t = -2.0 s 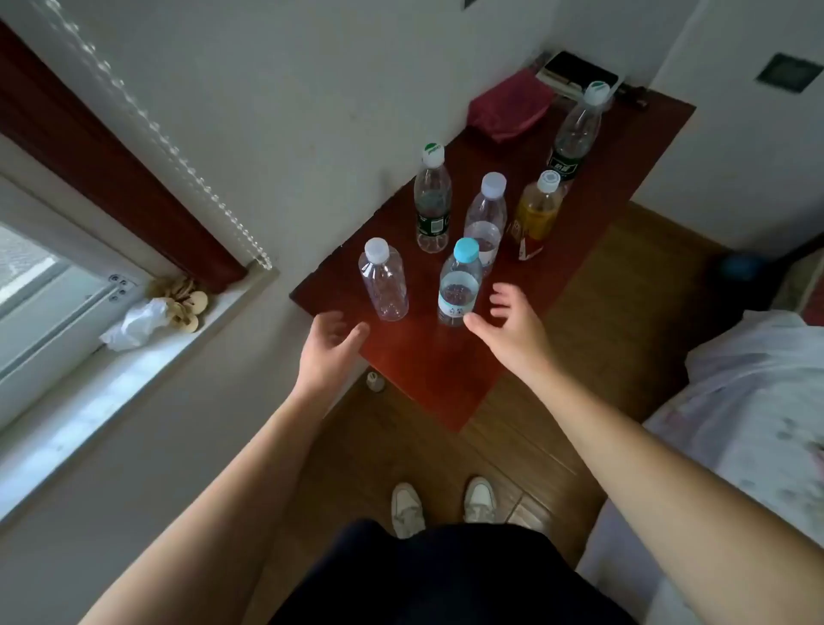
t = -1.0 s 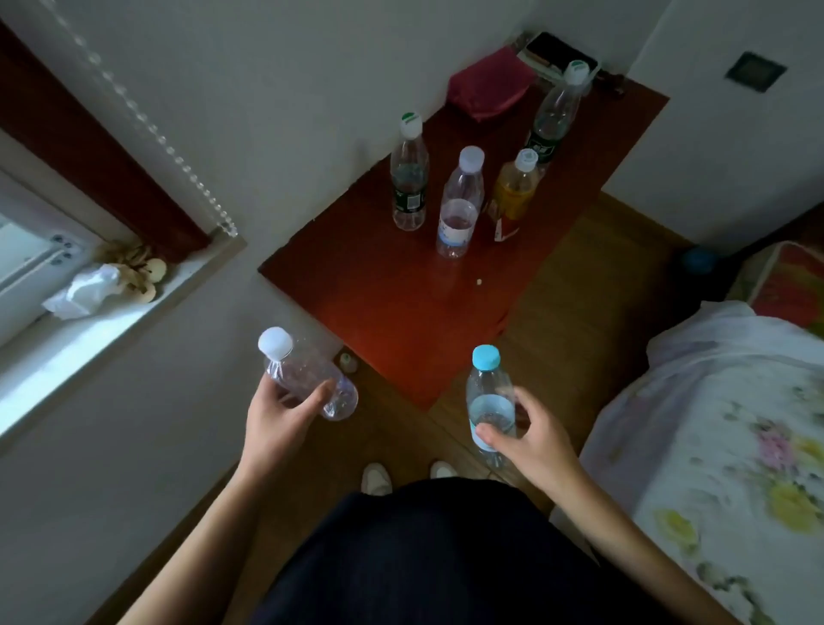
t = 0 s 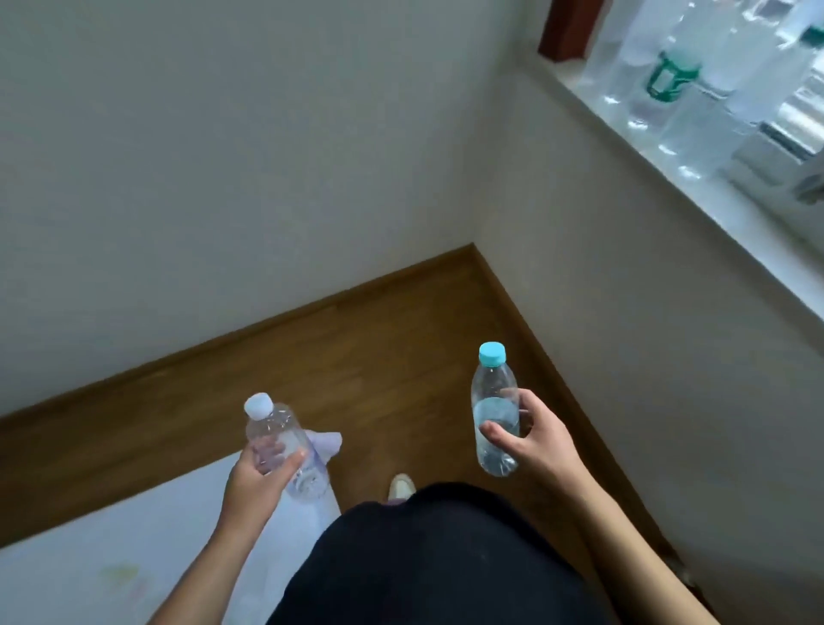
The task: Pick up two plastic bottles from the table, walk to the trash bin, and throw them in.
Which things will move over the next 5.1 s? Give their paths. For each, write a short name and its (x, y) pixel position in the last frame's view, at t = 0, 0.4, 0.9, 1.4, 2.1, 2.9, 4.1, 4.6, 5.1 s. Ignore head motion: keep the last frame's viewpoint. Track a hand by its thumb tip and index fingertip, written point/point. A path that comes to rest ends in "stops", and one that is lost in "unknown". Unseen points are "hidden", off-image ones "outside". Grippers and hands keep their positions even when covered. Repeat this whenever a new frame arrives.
clear squarish bottle with white cap: (286, 447) (224, 363) (95, 373) outside outside outside outside outside outside
clear bottle with blue cap: (496, 410) (421, 319) (216, 229) outside outside outside outside outside outside
left hand: (304, 454)/(288, 443) (247, 365)/(232, 364) (117, 363)/(102, 379) outside outside outside outside outside outside
right hand: (479, 425)/(494, 397) (406, 331)/(425, 316) (202, 233)/(221, 229) outside outside outside outside outside outside

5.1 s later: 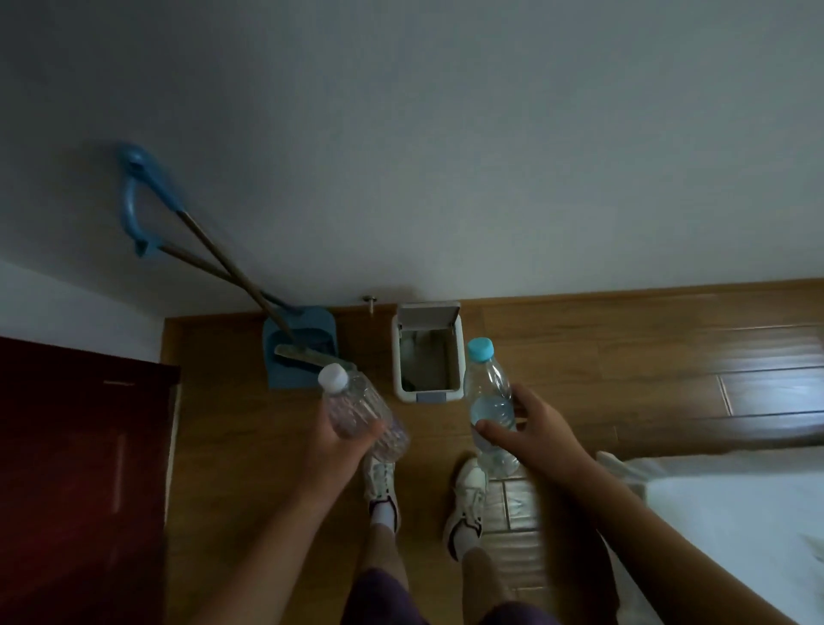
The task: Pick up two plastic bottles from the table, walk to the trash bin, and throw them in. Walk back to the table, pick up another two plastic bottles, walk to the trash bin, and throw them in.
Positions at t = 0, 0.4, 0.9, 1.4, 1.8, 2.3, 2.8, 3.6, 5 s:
clear squarish bottle with white cap: (364, 411) (394, 361) (407, 359) (409, 360) (421, 355) hidden hidden hidden hidden
clear bottle with blue cap: (489, 405) (454, 372) (447, 348) (442, 368) (440, 368) (440, 368) (440, 368) hidden hidden
left hand: (384, 420)/(358, 391) (406, 366)/(390, 354) (419, 365)/(402, 348) (420, 372)/(405, 356) (397, 391)/(395, 395) (388, 416)/(387, 426) (478, 385)/(476, 397) (626, 291)/(621, 304) outside
right hand: (478, 426)/(489, 398) (443, 378)/(452, 371) (437, 357)/(452, 341) (437, 377)/(449, 362) (453, 401)/(458, 396) (534, 468)/(536, 467) (684, 575)/(671, 565) outside outside

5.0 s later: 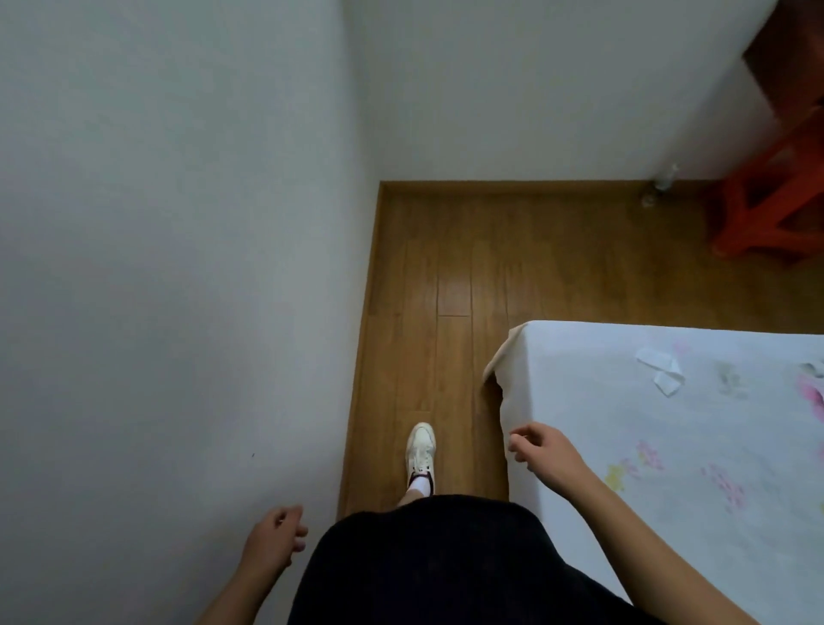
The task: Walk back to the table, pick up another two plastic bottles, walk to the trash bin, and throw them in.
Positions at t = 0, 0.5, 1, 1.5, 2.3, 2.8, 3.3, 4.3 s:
left hand: (299, 513)/(303, 526) (379, 267)/(382, 279) (416, 180)/(417, 193) (535, 108)/(516, 129) (752, 105)/(737, 109) outside outside outside
right hand: (509, 436)/(506, 437) (552, 334)/(548, 339) (561, 160)/(557, 164) (656, 166)/(648, 168) outside outside outside outside

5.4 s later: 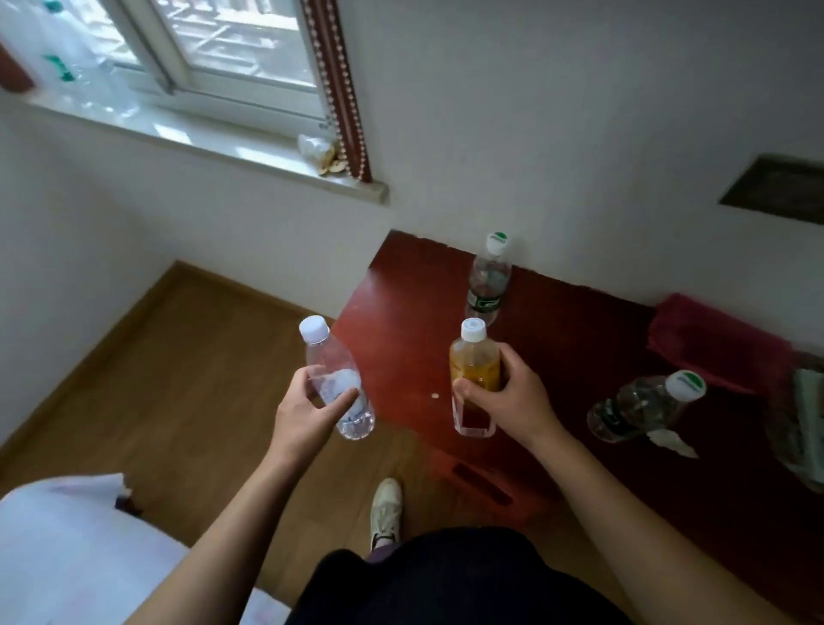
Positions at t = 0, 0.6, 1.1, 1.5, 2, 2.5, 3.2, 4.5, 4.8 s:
clear bottle with white and blue label: (336, 379) outside outside outside outside outside outside outside outside
amber tea bottle with white cap: (475, 379) (277, 496) (235, 462) (156, 387) outside outside outside outside outside
left hand: (357, 393)/(334, 373) outside outside outside outside outside outside outside outside
right hand: (455, 385)/(470, 355) (251, 527)/(261, 483) (212, 485)/(220, 454) (131, 405)/(144, 380) outside outside outside outside outside

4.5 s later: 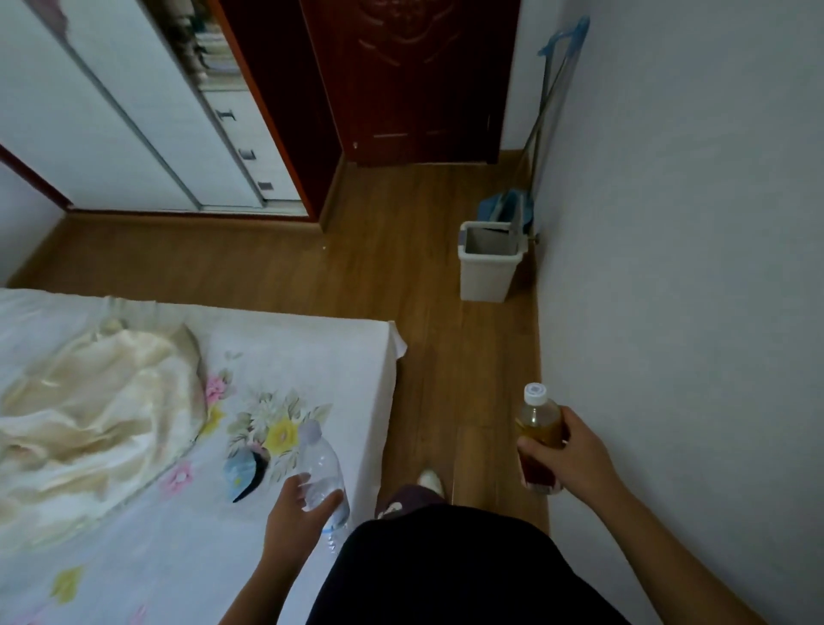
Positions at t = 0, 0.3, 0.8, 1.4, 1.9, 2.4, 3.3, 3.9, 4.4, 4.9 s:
clear bottle with white and blue label: (322, 482) (327, 386) (360, 243) (372, 168) (421, 112) (465, 116) (486, 213) (484, 231) (489, 236) (489, 236)
amber tea bottle with white cap: (538, 438) (515, 335) (527, 269) (484, 134) (506, 138) (491, 157) (494, 236) (491, 252) stops
left hand: (348, 494)/(316, 482) (347, 382)/(322, 385) (370, 238)/(359, 233) (387, 155)/(370, 157) (424, 105)/(422, 98) (464, 101)/(470, 101) (482, 206)/(490, 202) (478, 225)/(487, 219) (470, 217)/(468, 219) (467, 182)/(466, 189)
right hand: (516, 443)/(535, 413) (490, 327)/(511, 314) (505, 250)/(522, 245) (471, 115)/(480, 109) (492, 110)/(513, 116) (485, 123)/(502, 141) (488, 213)/(502, 228) (484, 233)/(499, 246) (483, 243)/(490, 251) (453, 241)/(452, 247)

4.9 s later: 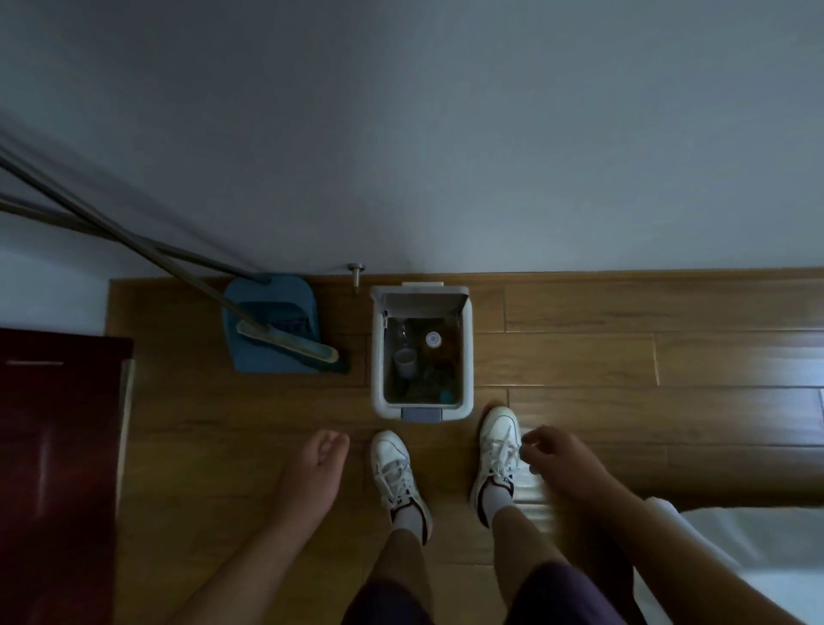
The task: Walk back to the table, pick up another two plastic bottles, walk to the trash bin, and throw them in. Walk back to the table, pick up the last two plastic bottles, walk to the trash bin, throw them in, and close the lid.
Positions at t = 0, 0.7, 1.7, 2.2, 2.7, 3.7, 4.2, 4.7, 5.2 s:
left hand: (346, 431)/(342, 428) (496, 497)/(493, 519) outside outside outside outside outside unknown
right hand: (519, 450)/(519, 448) outside outside outside outside outside unknown

